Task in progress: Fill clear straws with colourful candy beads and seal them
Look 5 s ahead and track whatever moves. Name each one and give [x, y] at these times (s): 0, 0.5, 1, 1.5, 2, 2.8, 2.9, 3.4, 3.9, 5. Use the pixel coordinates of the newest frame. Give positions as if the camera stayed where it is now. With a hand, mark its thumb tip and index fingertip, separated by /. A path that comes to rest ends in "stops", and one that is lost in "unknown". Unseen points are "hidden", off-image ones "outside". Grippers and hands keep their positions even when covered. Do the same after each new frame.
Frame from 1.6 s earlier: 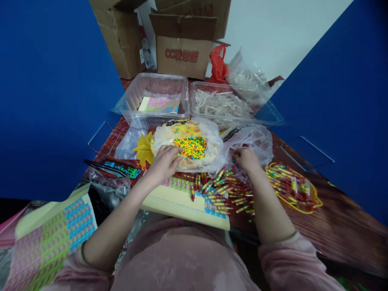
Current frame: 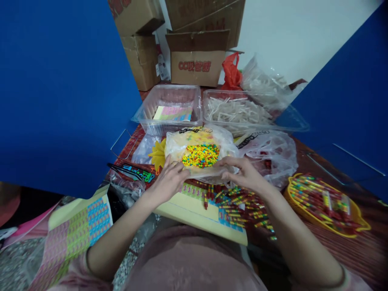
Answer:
plastic bag of colourful candy beads: [201, 152] [195, 151] [195, 153] [192, 161] stops
bundle of clear empty straws: hidden hidden hidden hidden hidden hidden hidden [224, 106] [228, 108] [238, 109]
left hand: [185, 176]/[186, 179] [179, 173]/[180, 174] [197, 153]/[202, 149] [216, 108]/[216, 106] [221, 125]/[223, 112] [223, 110]/[219, 109] [223, 107]/[219, 104] [228, 102]/[222, 99] [228, 112]/[227, 111] [232, 108]/[233, 105]
right hand: [217, 170]/[214, 168] [204, 156]/[200, 155] [247, 116]/[242, 114] [242, 116]/[231, 113] [234, 119]/[227, 117] [236, 120]/[234, 118] [235, 113]/[235, 113] [224, 102]/[227, 100] [228, 110]/[226, 110] [244, 109]/[243, 105]

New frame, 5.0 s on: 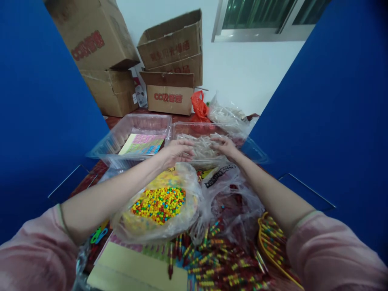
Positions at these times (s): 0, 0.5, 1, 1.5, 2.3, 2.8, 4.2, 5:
bundle of clear empty straws: [202, 148] [194, 206] [149, 278] [147, 263] [151, 270] [162, 265] [157, 281] [142, 285]
left hand: [193, 151]/[195, 146] [172, 198]/[179, 209] [136, 274]/[146, 252] [143, 250]/[147, 242] [143, 258]/[159, 246] [158, 259]/[163, 240] [153, 283]/[160, 261] outside/[135, 281]
right hand: [208, 146]/[209, 141] [208, 222]/[206, 200] outside/[143, 290] [144, 290]/[140, 269] outside [165, 256]/[161, 256] outside/[169, 265] outside/[169, 289]

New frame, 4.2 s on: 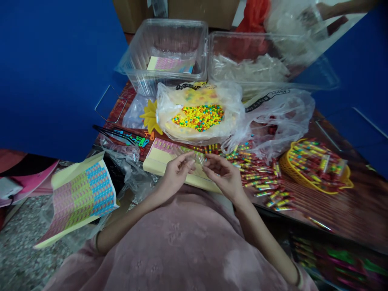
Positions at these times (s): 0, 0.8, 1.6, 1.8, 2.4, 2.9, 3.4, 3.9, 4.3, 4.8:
bundle of clear empty straws: [195, 162] [182, 166] [188, 172] [183, 167] [175, 165] [174, 167] [164, 162] [165, 163] [161, 164] [177, 175]
left hand: [195, 160]/[196, 154] [184, 161]/[180, 160] [195, 169]/[192, 169] [186, 164]/[183, 164] [183, 163]/[180, 162] [184, 169]/[183, 163] [175, 164]/[173, 160] [177, 163]/[172, 160] [176, 163]/[170, 161] [190, 182]/[185, 179]
right hand: [203, 169]/[203, 157] [199, 174]/[198, 173] [196, 181]/[191, 179] [199, 166]/[196, 165] [198, 158]/[196, 158] [187, 154]/[185, 156] [191, 154]/[189, 154] [194, 151]/[192, 151] [193, 156]/[191, 155] [188, 179]/[182, 178]

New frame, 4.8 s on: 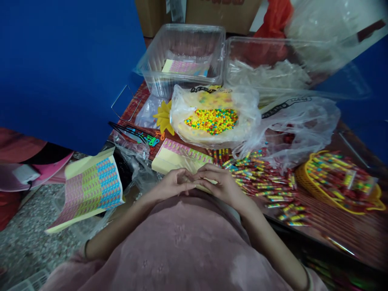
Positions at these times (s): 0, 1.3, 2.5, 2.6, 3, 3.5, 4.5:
bundle of clear empty straws: [187, 176] [179, 179] [183, 192] [182, 189] [155, 159] [185, 160] [181, 171]
left hand: [200, 185]/[194, 181] [185, 178]/[190, 169] [194, 203]/[195, 194] [194, 201]/[194, 189] [169, 162]/[165, 154] [193, 172]/[191, 160] [195, 181]/[191, 173]
right hand: [197, 181]/[192, 180] [193, 160]/[189, 158] [201, 169]/[196, 164] [202, 169]/[197, 163] [204, 169]/[199, 165] [207, 166]/[202, 163] [199, 169]/[199, 167]

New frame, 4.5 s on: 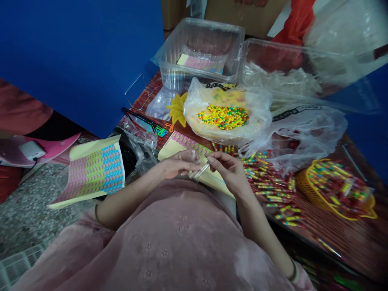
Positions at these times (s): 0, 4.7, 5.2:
bundle of clear empty straws: [190, 159] [146, 182] [156, 161]
right hand: [209, 159]/[207, 158] [158, 187]/[149, 176] [207, 158]/[207, 158]

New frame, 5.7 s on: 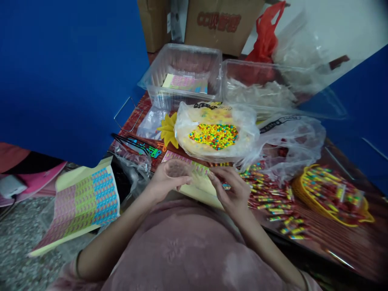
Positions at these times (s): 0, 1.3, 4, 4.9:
bundle of clear empty straws: [178, 170] [201, 176] [191, 197] [167, 180]
left hand: [195, 181]/[188, 171] [220, 193]/[210, 176] [200, 206]/[196, 196] [181, 186]/[176, 176]
right hand: [210, 178]/[206, 169] [215, 186]/[209, 177] [201, 205]/[194, 190] [192, 182]/[186, 173]

